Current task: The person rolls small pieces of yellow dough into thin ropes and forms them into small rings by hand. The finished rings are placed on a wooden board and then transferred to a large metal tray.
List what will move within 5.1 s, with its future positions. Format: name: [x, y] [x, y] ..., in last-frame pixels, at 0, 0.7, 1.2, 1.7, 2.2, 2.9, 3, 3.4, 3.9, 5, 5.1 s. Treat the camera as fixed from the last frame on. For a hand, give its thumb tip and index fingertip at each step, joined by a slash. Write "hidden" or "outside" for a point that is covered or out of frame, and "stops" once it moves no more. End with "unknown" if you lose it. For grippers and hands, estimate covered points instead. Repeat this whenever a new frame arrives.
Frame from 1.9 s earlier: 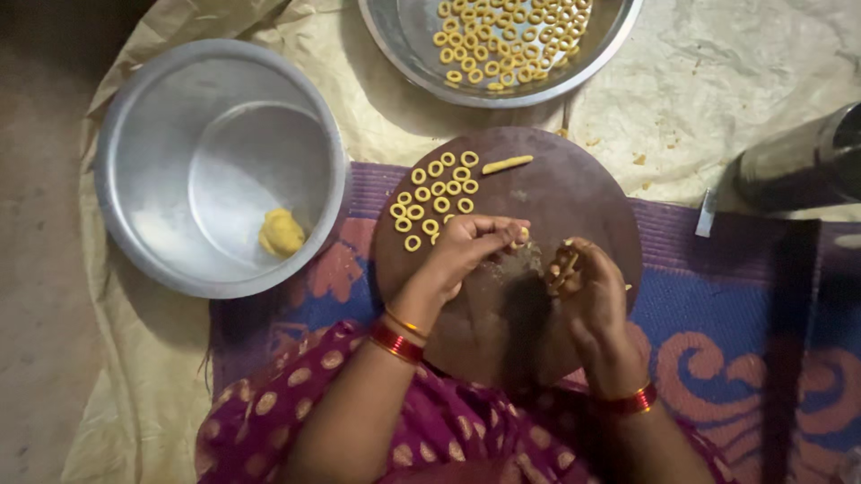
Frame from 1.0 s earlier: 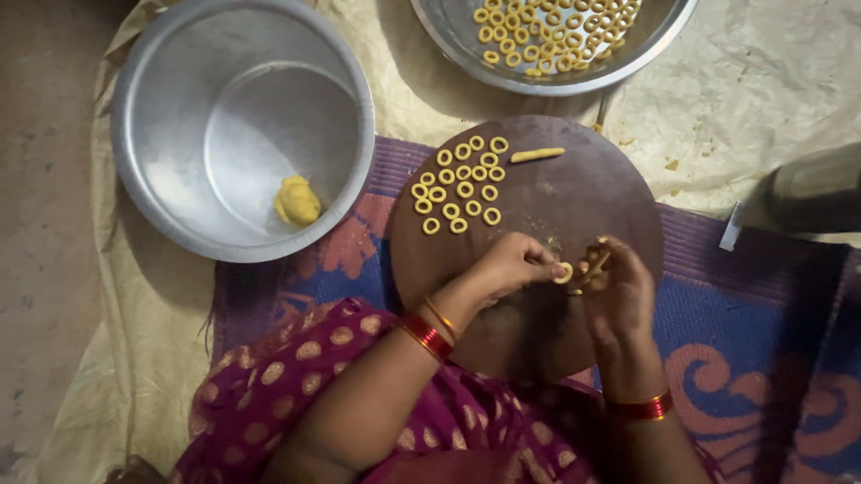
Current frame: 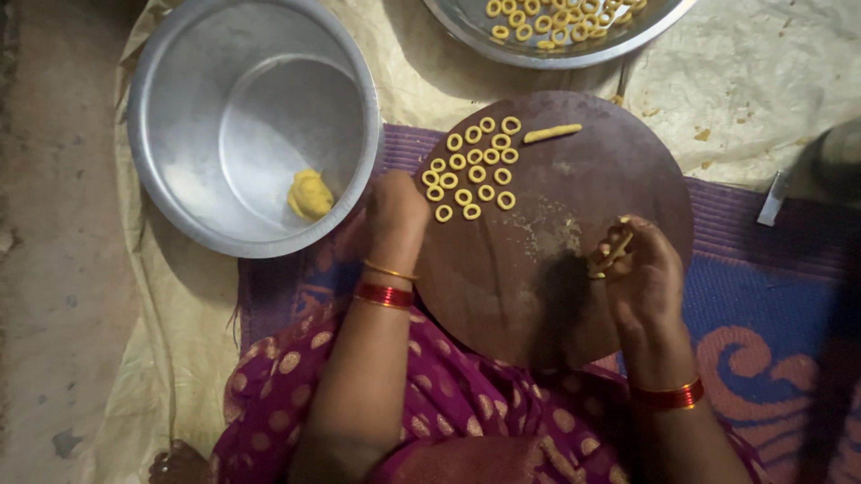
thin yellow dough rope: [615, 253] [586, 243] [591, 261] [590, 237] [591, 236] [583, 248] [580, 248] [571, 244] [580, 243] [622, 249] [622, 248]
yellow dough ring: hidden hidden hidden hidden hidden hidden hidden hidden [575, 227] [569, 234] [572, 253]
left hand: [407, 187]/[407, 188] [529, 203]/[506, 202] [547, 233]/[548, 221] [559, 251]/[563, 261] [562, 262]/[558, 270] [556, 231]/[562, 232] [555, 229]/[563, 228] [556, 231]/[561, 222] [566, 240]/[571, 224] [565, 244]/[565, 236] [574, 266]/[566, 260]
right hand: [640, 225]/[627, 224] [583, 240]/[580, 224] [560, 265]/[567, 244] [586, 240]/[585, 227] [590, 239]/[590, 224] [578, 244]/[579, 233] [573, 249]/[572, 231] [567, 248]/[573, 236] [577, 241]/[570, 242] [639, 224]/[625, 228] [638, 221]/[623, 231]

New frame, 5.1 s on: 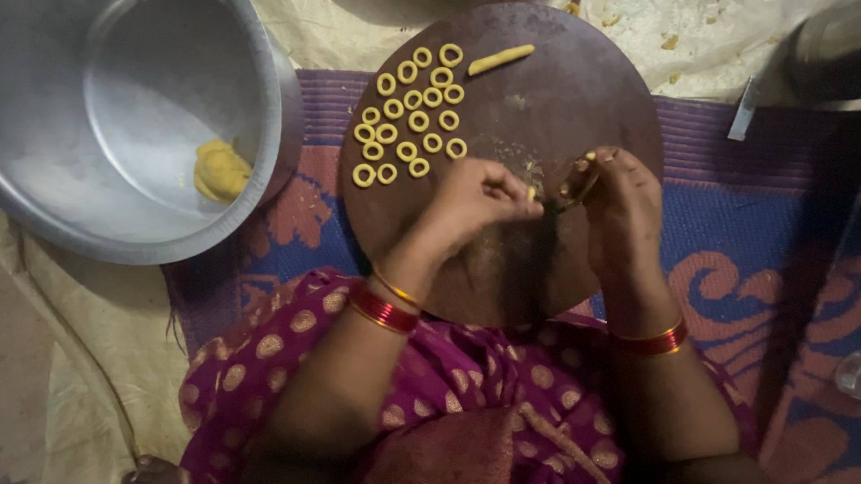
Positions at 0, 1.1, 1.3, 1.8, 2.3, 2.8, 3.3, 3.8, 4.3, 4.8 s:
thin yellow dough rope: [585, 186] [587, 182] [587, 181] [586, 180] [583, 181] [536, 177] [533, 183] [554, 169] [555, 166] [541, 163]
yellow dough ring: [531, 195] [445, 163] stops
left hand: [535, 210]/[526, 203] [430, 153]/[434, 155] [428, 151]/[435, 156] [421, 151]/[416, 141] [419, 140]/[420, 129] [510, 150]/[498, 147] [507, 170]/[509, 151] [517, 198]/[516, 202] [520, 202]/[521, 202] [514, 174]/[519, 169]
right hand: [602, 153]/[586, 166] [602, 149]/[588, 156] [601, 148]/[587, 155] [602, 149]/[587, 154] [597, 151]/[582, 156] [538, 182]/[535, 168] [531, 197]/[537, 176] [553, 174]/[558, 156] [556, 173]/[560, 151] [540, 180]/[553, 137]

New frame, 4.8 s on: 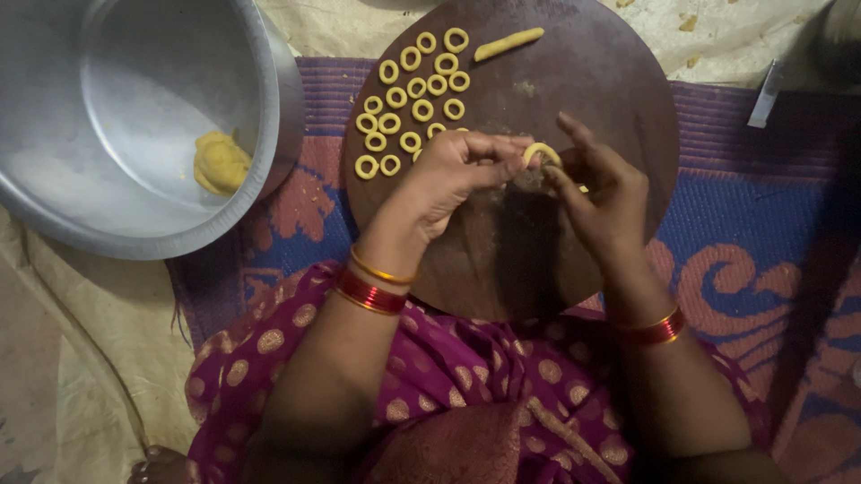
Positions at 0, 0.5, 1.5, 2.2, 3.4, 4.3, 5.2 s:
thin yellow dough rope: [549, 152] [527, 164] [551, 181] [578, 194] [579, 192] [575, 193] [528, 191]
yellow dough ring: hidden hidden [550, 161] [539, 152] hidden [415, 171] [408, 174]
left hand: [521, 164]/[526, 158] [518, 145]/[522, 139] [522, 161]/[536, 157] [531, 165]/[530, 164] [385, 147]/[383, 148] [395, 148]/[398, 151] [524, 167]/[519, 155]
right hand: [547, 170]/[562, 124] [530, 183]/[536, 166] [577, 164]/[565, 174] [635, 145]/[618, 164] [632, 145]/[618, 159] [625, 145]/[611, 158] [557, 161]/[532, 167]

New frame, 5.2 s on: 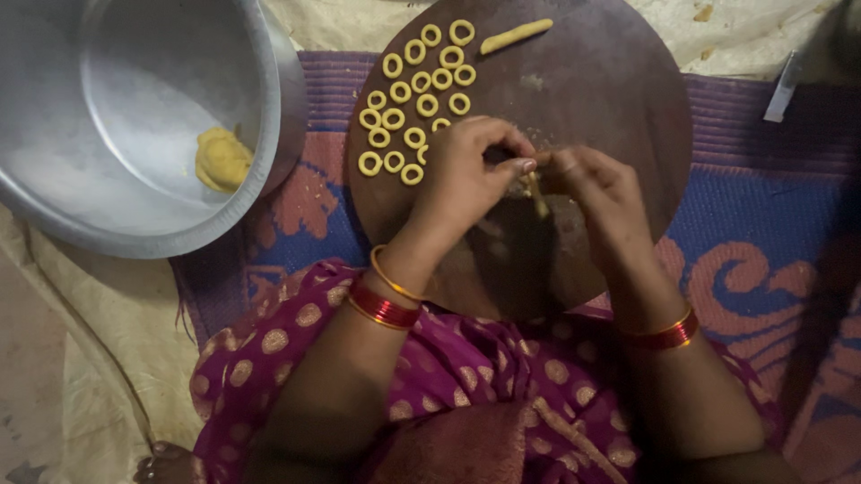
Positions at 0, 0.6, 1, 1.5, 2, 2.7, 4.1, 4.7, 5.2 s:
thin yellow dough rope: [534, 188] [537, 157] [541, 161] [550, 164] [550, 168] [557, 161] [560, 158] [576, 148] [539, 155]
left hand: [529, 164]/[525, 152] [512, 135]/[522, 130] [522, 169]/[526, 164] [533, 184]/[525, 179] [531, 184]/[528, 181] [538, 179]/[539, 181] [533, 160]/[538, 166] [541, 177]/[547, 168] [533, 140]/[540, 135]
right hand: [564, 158]/[539, 163] [552, 172]/[547, 165] [556, 172]/[549, 162] [555, 171]/[560, 152] [553, 173]/[553, 153] [559, 165]/[561, 148] [565, 162]/[571, 141] [577, 150]/[598, 113] [538, 175]/[548, 152]

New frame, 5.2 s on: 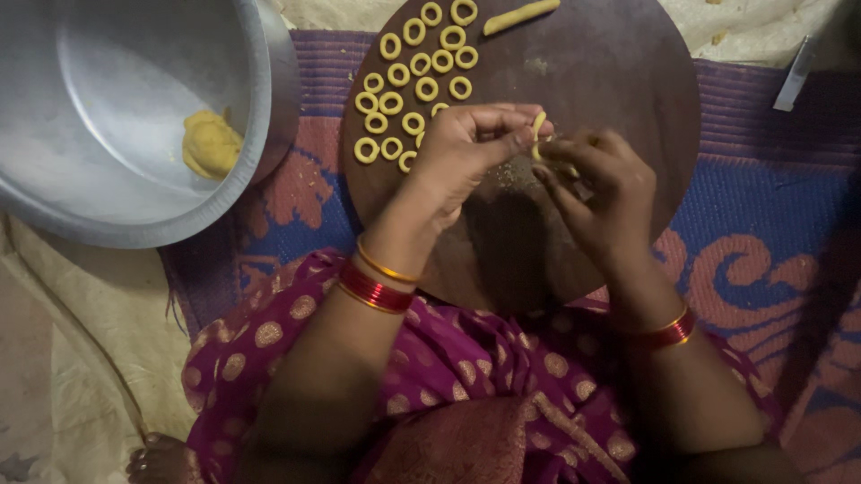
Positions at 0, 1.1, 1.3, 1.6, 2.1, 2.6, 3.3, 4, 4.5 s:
thin yellow dough rope: [538, 148] [607, 155] [604, 153] [598, 154] [596, 157] [598, 156] [600, 160] [605, 159] [573, 161]
yellow dough ring: hidden [551, 138] [548, 128] [553, 131] [554, 138] [557, 196] hidden hidden hidden
left hand: [532, 132]/[539, 127] [536, 147]/[545, 138] [542, 145]/[552, 135] [544, 149]/[548, 143] [537, 132]/[554, 141] [558, 205]/[549, 198] [486, 122]/[482, 121] [376, 152]/[367, 147] [484, 116]/[473, 121]
right hand: [537, 169]/[548, 144] [641, 127]/[625, 138] [634, 130]/[621, 135] [625, 130]/[617, 138] [625, 129]/[610, 140] [627, 128]/[610, 139] [629, 130]/[620, 140] [634, 128]/[624, 141] [593, 142]/[578, 150]

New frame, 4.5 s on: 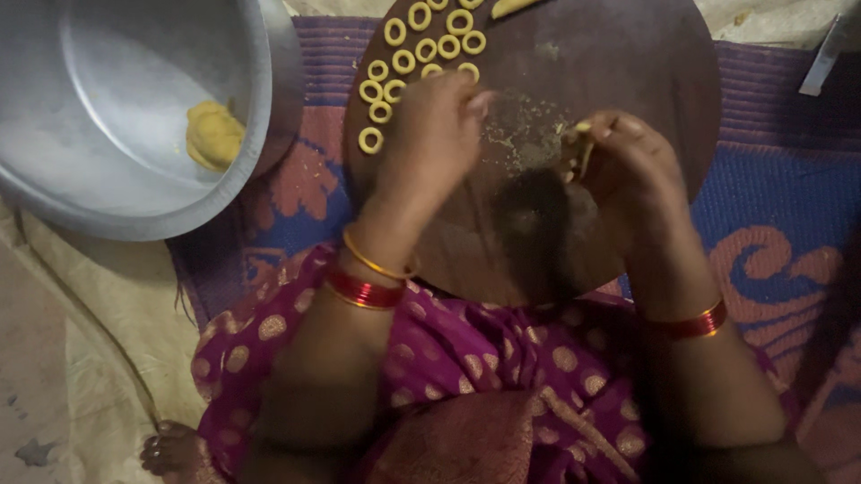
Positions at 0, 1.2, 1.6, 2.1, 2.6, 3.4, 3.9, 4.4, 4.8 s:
thin yellow dough rope: [583, 148] [572, 134] [590, 125] [561, 118] [562, 125] [615, 121] [613, 125] [604, 129] [606, 130]
yellow dough ring: hidden hidden hidden hidden hidden [552, 118] [554, 117] [555, 118] [530, 102]
left hand: [490, 102]/[480, 108] [547, 147]/[550, 136] [559, 161]/[557, 151] [548, 124]/[553, 120] [551, 122]/[561, 112] [540, 131]/[547, 117] [555, 133]/[551, 123] [550, 125]/[553, 118] [525, 108]/[526, 100]
right hand: [603, 128]/[588, 136] [591, 136]/[581, 117] [599, 128]/[608, 100] [574, 132]/[577, 117] [558, 137]/[581, 126] [631, 111]/[646, 101] [629, 112]/[638, 102] [618, 118]/[626, 109] [620, 118]/[630, 109]

